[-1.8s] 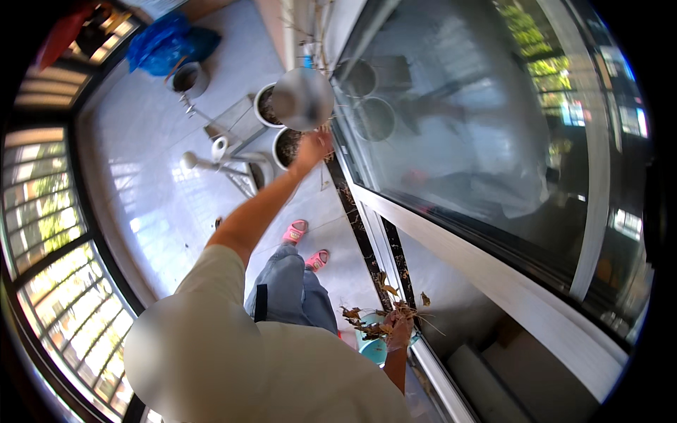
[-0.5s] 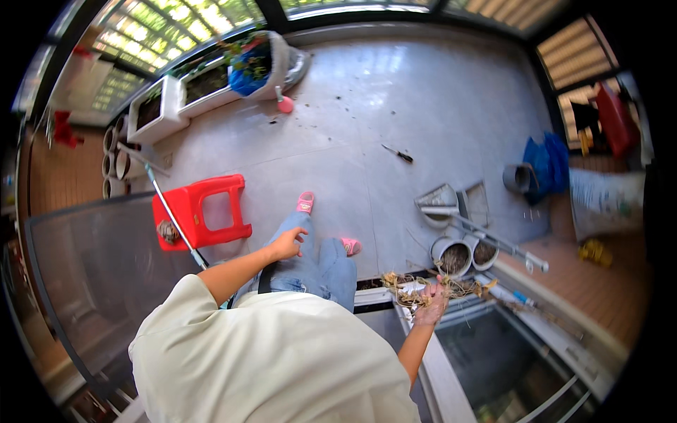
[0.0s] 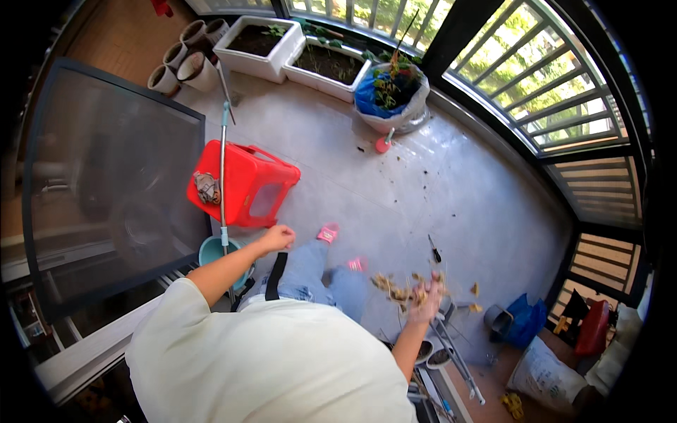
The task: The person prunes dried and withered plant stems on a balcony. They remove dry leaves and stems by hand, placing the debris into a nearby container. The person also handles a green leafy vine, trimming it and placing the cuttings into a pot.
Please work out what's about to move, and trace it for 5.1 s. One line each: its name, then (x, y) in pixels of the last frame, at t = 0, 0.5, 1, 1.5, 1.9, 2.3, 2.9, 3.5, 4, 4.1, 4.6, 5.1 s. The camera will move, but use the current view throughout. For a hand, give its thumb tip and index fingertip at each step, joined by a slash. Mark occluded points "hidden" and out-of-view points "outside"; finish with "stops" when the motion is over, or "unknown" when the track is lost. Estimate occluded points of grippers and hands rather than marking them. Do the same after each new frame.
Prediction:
bunch of dried stems and leaves: (408, 292) (394, 167) (319, 151) (292, 158) (284, 159) (258, 177) (248, 101) (204, 52) (178, 46) (179, 49) (195, 73) (194, 78)
red plastic stool: (241, 185) (241, 185) (241, 185) (249, 183) (249, 188) (236, 215) (218, 201) (210, 179) stops
long-handled squeegee: (223, 185) (223, 185) (223, 185) (241, 183) (243, 185) (229, 196) (207, 190) (195, 173) stops
crumpled gray rag: (207, 188) (207, 188) (207, 188) (222, 190) (222, 197) (213, 223) (191, 208) stops
left hand: (297, 239)/(297, 238) (290, 207)/(292, 204) (228, 235)/(222, 241) (214, 208)/(219, 213) (220, 217)/(222, 218) (219, 240)/(222, 239) (200, 216)/(199, 218) (242, 121)/(242, 122) (242, 120)/(243, 123) (244, 117)/(245, 120) (252, 102)/(252, 104) (251, 98)/(251, 100)
right hand: (435, 279)/(434, 272) (427, 135)/(417, 129) (300, 118)/(299, 122) (276, 153)/(277, 153) (263, 152)/(263, 157) (240, 172)/(242, 175) (238, 84)/(237, 87) (201, 37)/(200, 40) (175, 32)/(177, 33) (176, 34)/(179, 35) (200, 64)/(200, 64) (190, 74)/(196, 73)

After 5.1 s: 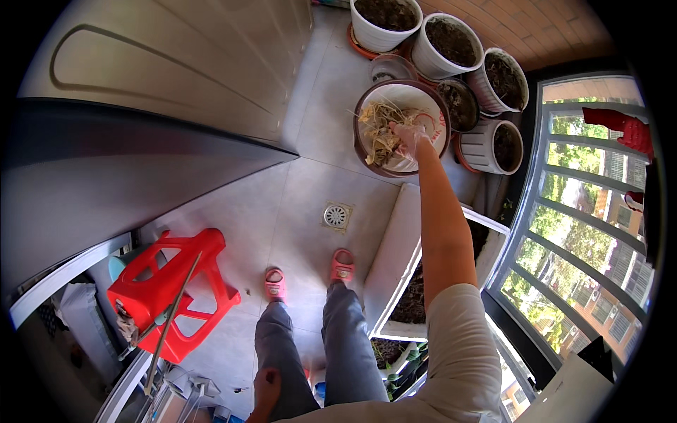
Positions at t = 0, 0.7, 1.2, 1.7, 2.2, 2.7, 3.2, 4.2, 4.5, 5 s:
bunch of dried stems and leaves: (385, 131) (393, 122) (397, 124) (396, 128) (396, 128) (396, 128) (396, 128) hidden hidden hidden
green leafy vine: (363, 402) (363, 402) (363, 402) (363, 402) (363, 402) (363, 402) (363, 402) (336, 402) (332, 400) (338, 395)
left hand: (277, 374)/(275, 371) (272, 366)/(271, 364) (271, 354)/(270, 352) (263, 362)/(261, 360) (241, 388)/(245, 381) (235, 384)/(242, 369) (253, 408)/(255, 403) (285, 413)/(283, 410) (280, 404)/(278, 401) (291, 411)/(289, 407)
right hand: (394, 121)/(397, 133) (385, 133)/(390, 134) (376, 124)/(379, 120) (429, 130)/(420, 123) (314, 337)/(311, 331) outside outside outside outside outside

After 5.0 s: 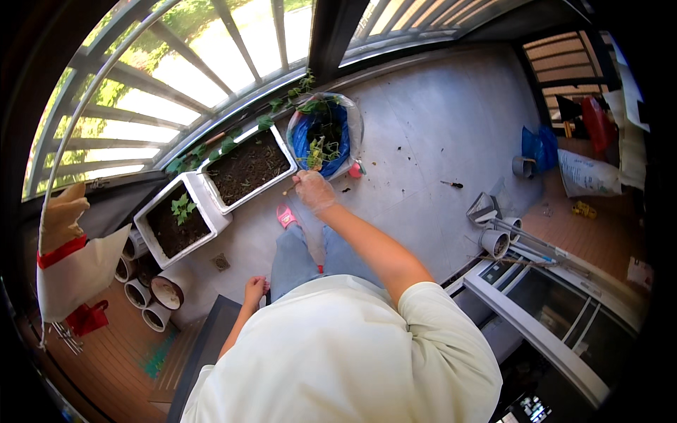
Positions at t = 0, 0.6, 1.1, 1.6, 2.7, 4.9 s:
thin wooden stake: (300, 182) (370, 158) (412, 117) (427, 152) (434, 219) (376, 199)
green leafy vine: (319, 151) (337, 145) (347, 131) (354, 136) (384, 162) (364, 194)
left hand: (263, 278)/(265, 278) (270, 272)/(272, 272) (281, 274)/(283, 272) (275, 263)/(278, 263) (386, 144)/(391, 142) (353, 154)/(349, 153)
right hand: (296, 179)/(301, 180) (377, 148)/(375, 155) (442, 100)/(436, 116) (467, 152)/(456, 168) (489, 255)/(477, 252) (360, 172)/(362, 171)

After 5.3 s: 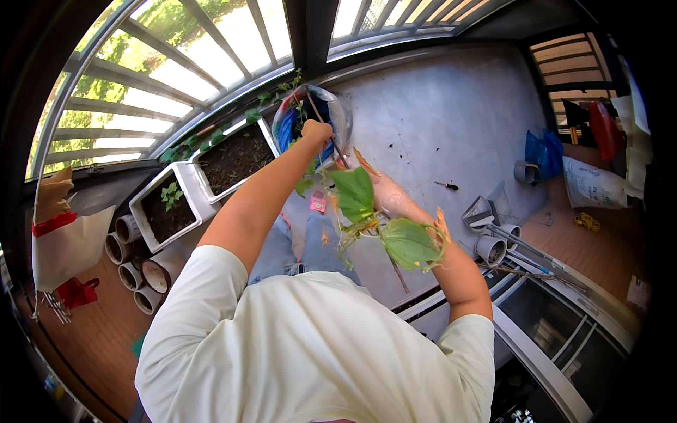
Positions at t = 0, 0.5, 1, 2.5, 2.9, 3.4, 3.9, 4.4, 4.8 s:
thin wooden stake: (351, 180) (374, 170) (371, 161) (307, 173) (294, 180) (284, 204) (323, 178) stops
green leafy vine: (370, 214) (381, 215) (382, 216) (362, 238) (371, 233) (384, 204) (406, 166) (391, 152) (390, 146)
left hand: (329, 131)/(330, 132) (357, 123)/(360, 124) (348, 112)/(351, 114) (290, 148)/(296, 155) (327, 204)/(326, 195) (348, 201)/(356, 191) (353, 180)/(353, 165) (347, 179)/(344, 162) (341, 177)/(343, 164)
right hand: (351, 180)/(344, 179) (381, 180)/(372, 167) (387, 186)/(379, 173) (360, 227)/(353, 212) (369, 221)/(359, 211) (390, 189)/(387, 166) (553, 165)/(544, 154) (386, 153)/(380, 152) (396, 147)/(399, 144)

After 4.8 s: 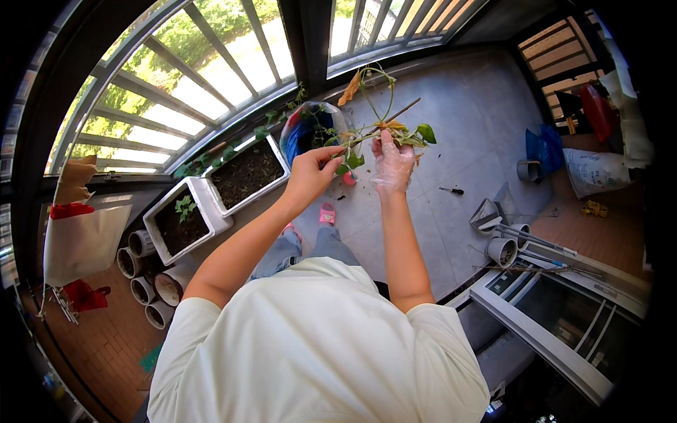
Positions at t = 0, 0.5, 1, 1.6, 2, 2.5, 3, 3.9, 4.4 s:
thin wooden stake: (323, 162) (322, 165) (324, 164) (320, 166) (315, 167) (312, 168) stops
green leafy vine: (381, 131) (370, 137) (373, 142) (364, 135) (358, 130) (351, 129) (356, 131) (348, 132) (345, 135)
left hand: (339, 161)/(341, 151) (339, 155)/(338, 144) (339, 152)/(341, 145) (335, 151)/(339, 146) (329, 152)/(332, 152) (331, 150)/(329, 148) (334, 152)/(335, 151) (328, 153)/(328, 147) (327, 154)/(328, 151)
right hand: (386, 131)/(389, 130) (349, 148)/(355, 143) (352, 151)/(356, 149) (349, 152)/(353, 149) (344, 152)/(349, 148) (337, 144)/(335, 151) (350, 154)/(347, 149) (337, 150)/(337, 145) (342, 145)/(342, 144)

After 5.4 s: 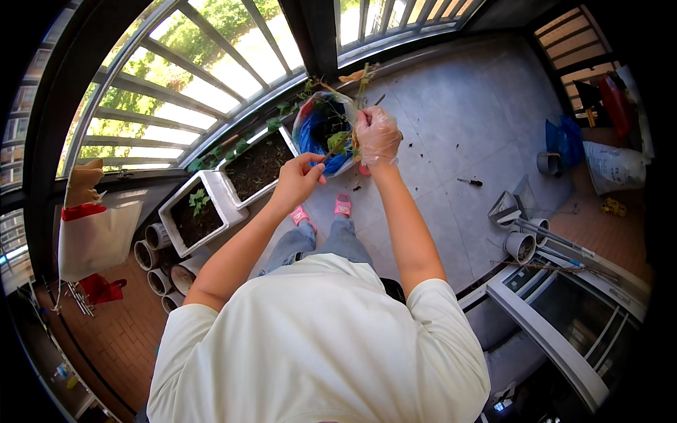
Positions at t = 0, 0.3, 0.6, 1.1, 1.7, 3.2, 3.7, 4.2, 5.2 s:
thin wooden stake: (309, 169) (308, 169) (304, 172) (273, 188) (224, 211) (343, 124) (322, 111) (315, 144) (251, 160)
green leafy vine: (351, 125) (346, 127) (346, 128) (382, 115) (380, 80) (513, 238) (408, 234) (318, 159) (273, 165)
left hand: (322, 166)/(323, 161) (318, 167)/(320, 163) (315, 170)/(319, 166) (281, 187)/(285, 183) (230, 205)/(236, 201) (344, 116)/(341, 131) (332, 110)/(331, 108) (323, 144)/(323, 132) (262, 159)/(258, 146)
right hand: (360, 114)/(367, 116) (358, 122)/(359, 122) (363, 120)/(365, 119) (393, 105)/(394, 102) (431, 28)/(421, 25) unknown

